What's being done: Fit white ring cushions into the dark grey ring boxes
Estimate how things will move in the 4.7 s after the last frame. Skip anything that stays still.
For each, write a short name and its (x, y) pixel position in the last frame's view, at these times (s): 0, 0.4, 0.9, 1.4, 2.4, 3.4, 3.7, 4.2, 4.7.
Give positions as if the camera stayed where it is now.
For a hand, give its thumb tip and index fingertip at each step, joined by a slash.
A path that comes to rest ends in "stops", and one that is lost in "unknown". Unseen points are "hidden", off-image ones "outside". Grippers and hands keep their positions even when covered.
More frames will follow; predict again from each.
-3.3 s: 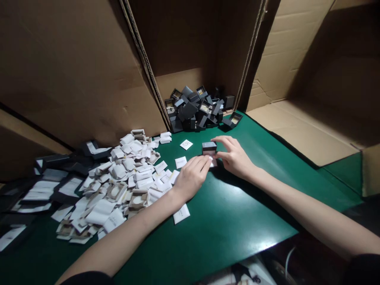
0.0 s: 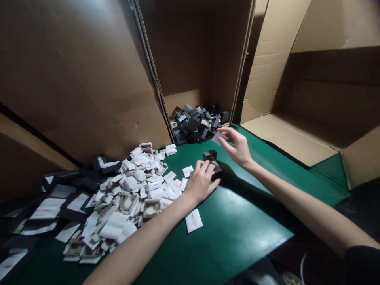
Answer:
dark grey ring box: (212, 162) (211, 162) (214, 165) (215, 165) (221, 167) (222, 168) (222, 168) (223, 169) (221, 172)
white square lid insert: (219, 138) (223, 147) (220, 151) (225, 147) (218, 162) (219, 160) (219, 160) (219, 160) hidden
left hand: (218, 179)/(215, 170) (212, 176)/(216, 167) (211, 176)/(217, 168) (211, 176)/(217, 169) (215, 179)/(223, 172) (216, 181)/(225, 174) (216, 181)/(225, 174) (216, 182)/(224, 174) (224, 180)/(220, 171)
right hand: (218, 139)/(216, 134) (227, 145)/(228, 142) (224, 149)/(222, 146) (228, 149)/(227, 139) (218, 158)/(217, 153) (218, 165)/(214, 158) (218, 164)/(213, 156) (219, 165)/(216, 156) (218, 166)/(214, 159)

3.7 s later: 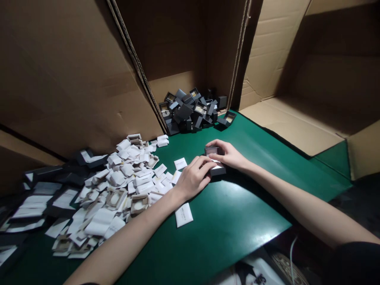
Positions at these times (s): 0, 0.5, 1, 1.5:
dark grey ring box: (215, 161) (215, 161) (213, 165) (202, 179)
left hand: (208, 175)/(217, 167) (208, 175)/(217, 167) (216, 174)/(212, 164) (195, 170)/(199, 166)
right hand: (210, 156)/(206, 148) (212, 157)/(208, 147) (210, 159)/(206, 151) (205, 172)/(204, 161)

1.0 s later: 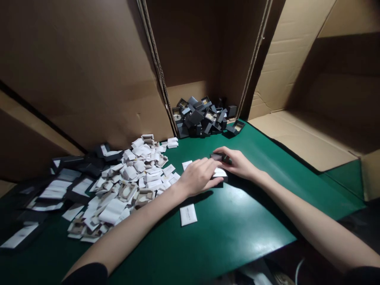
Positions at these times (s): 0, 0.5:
dark grey ring box: (220, 169) (209, 181)
left hand: (222, 178)/(220, 168) (202, 172)/(207, 169)
right hand: (218, 163)/(214, 155) (212, 174)/(212, 164)

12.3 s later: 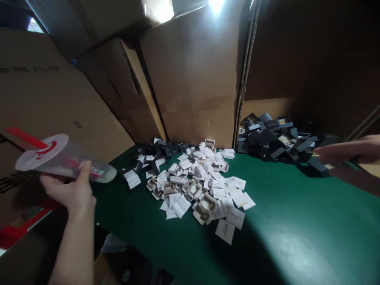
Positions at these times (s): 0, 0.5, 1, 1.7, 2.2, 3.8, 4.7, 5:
plastic cup with red straw: (65, 161) (95, 164) (119, 167) hidden hidden hidden hidden hidden
dark grey ring box: (319, 165) (319, 165) (319, 165) (318, 164) (276, 171) (276, 173) (269, 173) (266, 179)

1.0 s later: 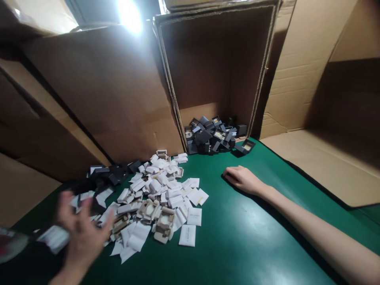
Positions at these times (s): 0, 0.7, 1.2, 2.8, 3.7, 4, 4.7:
dark grey ring box: (244, 148) (240, 151) (217, 166) (218, 168) (210, 171) (211, 176) (214, 174)
right hand: (226, 177)/(225, 179) (239, 164)/(236, 162) (228, 176)/(224, 178) (236, 178)/(224, 180) (224, 180)/(225, 178) (226, 176)/(227, 180) (231, 180)/(218, 180)

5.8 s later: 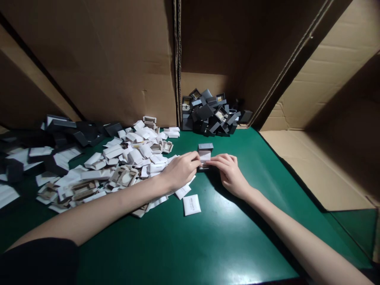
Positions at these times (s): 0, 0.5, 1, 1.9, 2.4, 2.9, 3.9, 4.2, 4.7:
dark grey ring box: (205, 156) (204, 156) (203, 156) (208, 157) (208, 156) (210, 155) (211, 156) (210, 157) (212, 152)
white ring cushion: (167, 147) (167, 147) (167, 147) (167, 147) (167, 147) (168, 147) (169, 147) (184, 143) (209, 168)
left hand: (196, 166)/(201, 169) (196, 168)/(202, 170) (195, 170)/(201, 172) (197, 174)/(199, 176) (198, 177)/(201, 177) (178, 161)/(184, 154) (168, 151)/(167, 153) (185, 148)/(181, 149) (206, 160)/(206, 159)
right hand: (222, 169)/(205, 163) (222, 170)/(204, 161) (221, 167)/(207, 164) (218, 170)/(206, 165) (219, 170)/(208, 165) (219, 170)/(210, 164) (222, 169)/(210, 166) (221, 168)/(211, 166) (216, 176)/(214, 162)

